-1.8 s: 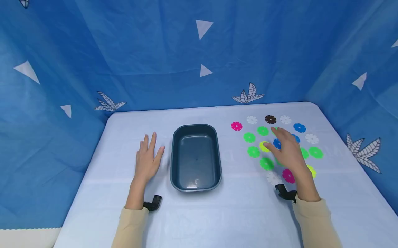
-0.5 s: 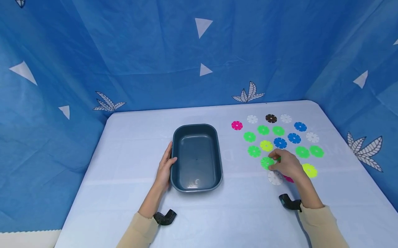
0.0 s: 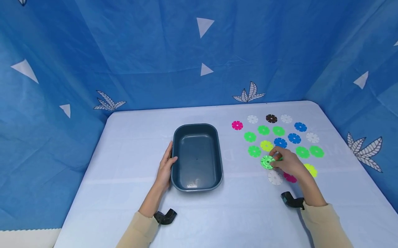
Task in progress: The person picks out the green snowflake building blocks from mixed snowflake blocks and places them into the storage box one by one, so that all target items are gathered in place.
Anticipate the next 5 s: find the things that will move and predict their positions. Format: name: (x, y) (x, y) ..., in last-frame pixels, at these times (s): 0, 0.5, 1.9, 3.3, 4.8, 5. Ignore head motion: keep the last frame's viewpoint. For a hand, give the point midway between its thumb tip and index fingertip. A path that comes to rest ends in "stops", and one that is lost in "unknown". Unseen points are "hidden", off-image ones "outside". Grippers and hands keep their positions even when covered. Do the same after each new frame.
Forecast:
green snowflake block: (268, 162) (258, 150) (192, 138) (189, 142) stops
right hand: (271, 162) (263, 149) (194, 137) (244, 139) (259, 151) (257, 148)

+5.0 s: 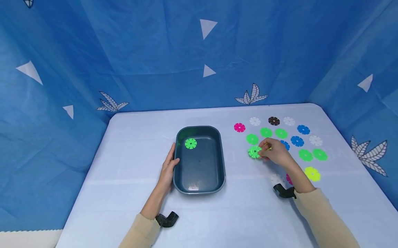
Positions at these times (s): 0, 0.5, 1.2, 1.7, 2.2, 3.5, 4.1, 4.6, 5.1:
green snowflake block: (255, 152) (236, 140) (199, 148) (192, 152) (192, 154) stops
right hand: (259, 150) (241, 140) (202, 147) (195, 151) (194, 153) (217, 138) (256, 134) (254, 139) (256, 138)

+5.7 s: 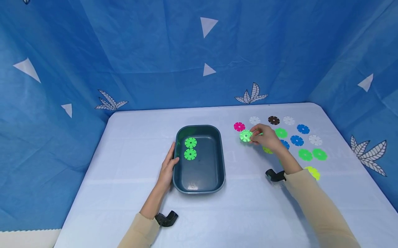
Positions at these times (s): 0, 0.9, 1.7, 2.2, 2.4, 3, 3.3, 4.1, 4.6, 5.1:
green snowflake block: (246, 136) (197, 151) (191, 165) stops
right hand: (251, 135) (201, 150) (193, 165) (193, 166) (193, 166) (193, 165) (200, 155) (269, 129) (269, 132) (271, 132)

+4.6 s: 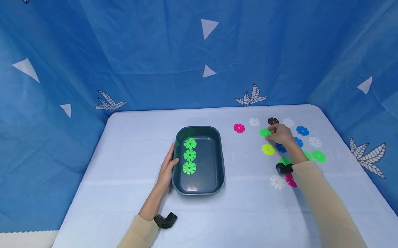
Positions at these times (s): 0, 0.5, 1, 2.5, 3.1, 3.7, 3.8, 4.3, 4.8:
green snowflake block: (266, 133) (266, 132) (260, 133) (191, 181) stops
right hand: (269, 134) (271, 133) (266, 133) (192, 179) (192, 181) (191, 179) (190, 177) (222, 163) (285, 155)

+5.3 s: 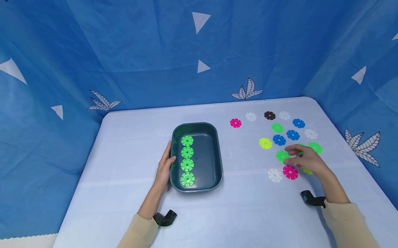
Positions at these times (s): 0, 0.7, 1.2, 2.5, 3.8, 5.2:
green snowflake block: (283, 156) (283, 155) (281, 154) (201, 170) (202, 177) (202, 177)
right hand: (286, 156) (286, 157) (288, 152) (200, 167) (202, 174) (244, 139)

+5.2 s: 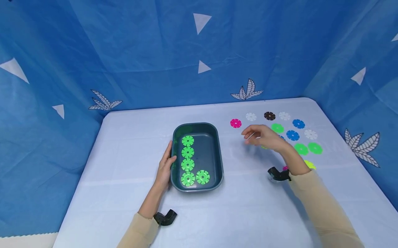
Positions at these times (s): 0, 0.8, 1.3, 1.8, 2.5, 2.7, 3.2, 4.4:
green snowflake block: (277, 128) (277, 128) (277, 128) (266, 129) (210, 147) (202, 154) (201, 160) (201, 164)
right hand: (244, 139) (280, 126) (282, 126) (271, 126) (213, 144) (204, 150) (201, 157) (202, 160)

